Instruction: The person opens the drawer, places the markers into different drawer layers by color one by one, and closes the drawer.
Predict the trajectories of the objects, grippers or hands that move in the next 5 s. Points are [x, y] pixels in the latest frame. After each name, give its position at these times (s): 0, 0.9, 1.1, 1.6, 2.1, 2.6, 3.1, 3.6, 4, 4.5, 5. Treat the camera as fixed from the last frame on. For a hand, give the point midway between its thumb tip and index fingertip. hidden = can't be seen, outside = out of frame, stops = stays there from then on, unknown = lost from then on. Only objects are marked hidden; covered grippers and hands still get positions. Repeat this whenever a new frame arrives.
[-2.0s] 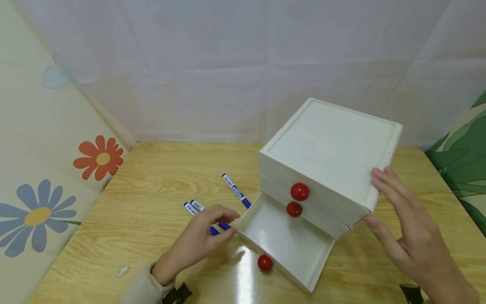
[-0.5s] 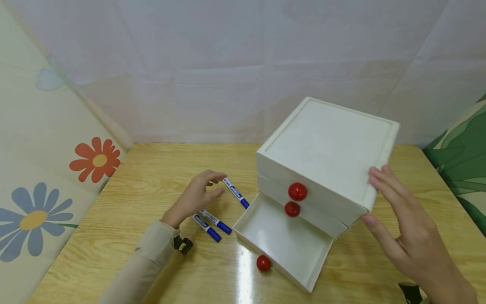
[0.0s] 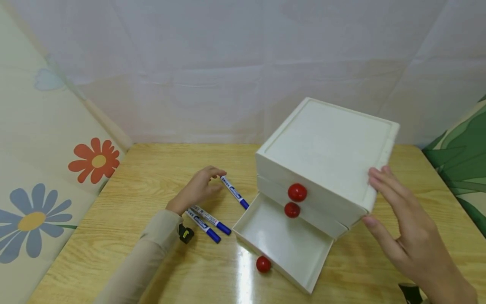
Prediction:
white marker with blue cap: [235, 192] [231, 197] [231, 197] [230, 198] [228, 194] [226, 191] [250, 213] [273, 235] [277, 247] [275, 250] [279, 255]
left hand: [228, 181] [229, 191] [229, 192] [226, 193] [221, 190] [217, 187] [239, 205] [259, 223] [265, 233] [267, 238] [269, 237]

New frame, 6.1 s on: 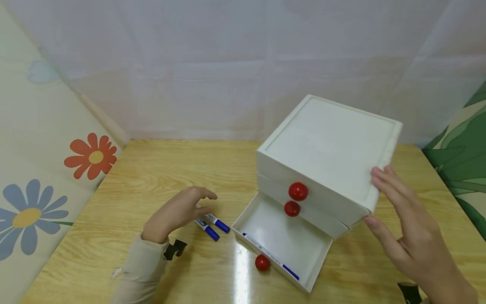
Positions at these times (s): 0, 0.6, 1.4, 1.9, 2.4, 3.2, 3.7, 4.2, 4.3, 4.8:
white marker with blue cap: [211, 218] [211, 218] [209, 215] [208, 212] [210, 199] [236, 209] [258, 226] [277, 244] stops
left hand: [217, 207] [204, 208] [206, 208] [204, 208] [203, 197] [227, 205] [248, 219] [266, 233] [267, 234] [268, 238]

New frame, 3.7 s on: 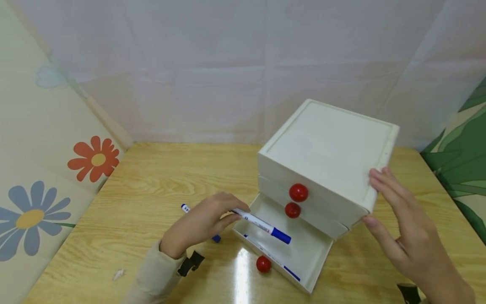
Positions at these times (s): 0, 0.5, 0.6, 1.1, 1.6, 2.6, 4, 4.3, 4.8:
white marker with blue cap: [260, 225] [278, 243] [280, 245] [278, 247] [277, 245] [280, 252] stops
left hand: [250, 219] [267, 234] [268, 235] [269, 239] [269, 237] [270, 237] [248, 221] [232, 218] [211, 212]

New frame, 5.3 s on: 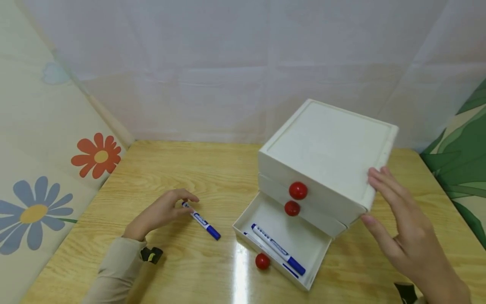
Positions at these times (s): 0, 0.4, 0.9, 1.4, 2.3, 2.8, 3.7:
white marker with blue cap: [201, 220] [201, 220] [203, 221] [204, 218] [210, 206] [224, 209] [255, 226]
left hand: [198, 209] [196, 210] [197, 216] [197, 214] [201, 203] [214, 205] [244, 215]

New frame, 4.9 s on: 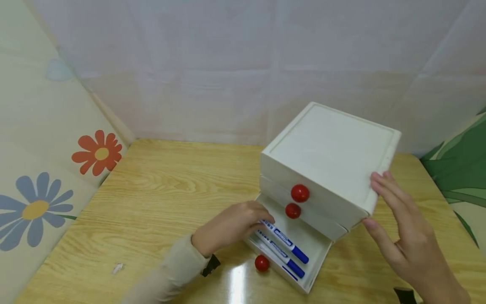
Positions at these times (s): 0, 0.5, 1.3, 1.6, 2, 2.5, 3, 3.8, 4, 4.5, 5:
white drawer with red knob: [282, 242] [282, 242] [282, 242] [282, 242] [282, 242] [282, 242] [282, 242] [284, 240] [284, 239] [287, 234] [291, 231]
left hand: [274, 229] [277, 233] [277, 229] [276, 228] [273, 232] [266, 241] [261, 256] [269, 266] [271, 264] [273, 256] [281, 248]

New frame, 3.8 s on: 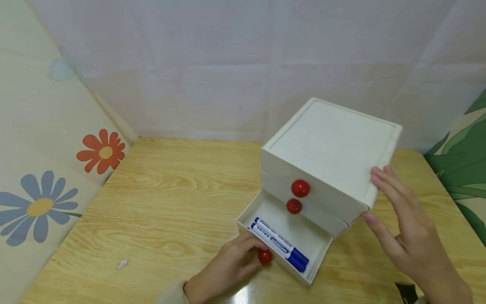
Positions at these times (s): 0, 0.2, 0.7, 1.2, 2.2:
white drawer with red knob: [285, 236] [285, 235] [289, 230] [292, 227] [297, 220]
left hand: [270, 261] [272, 259] [274, 252] [282, 244] [293, 223]

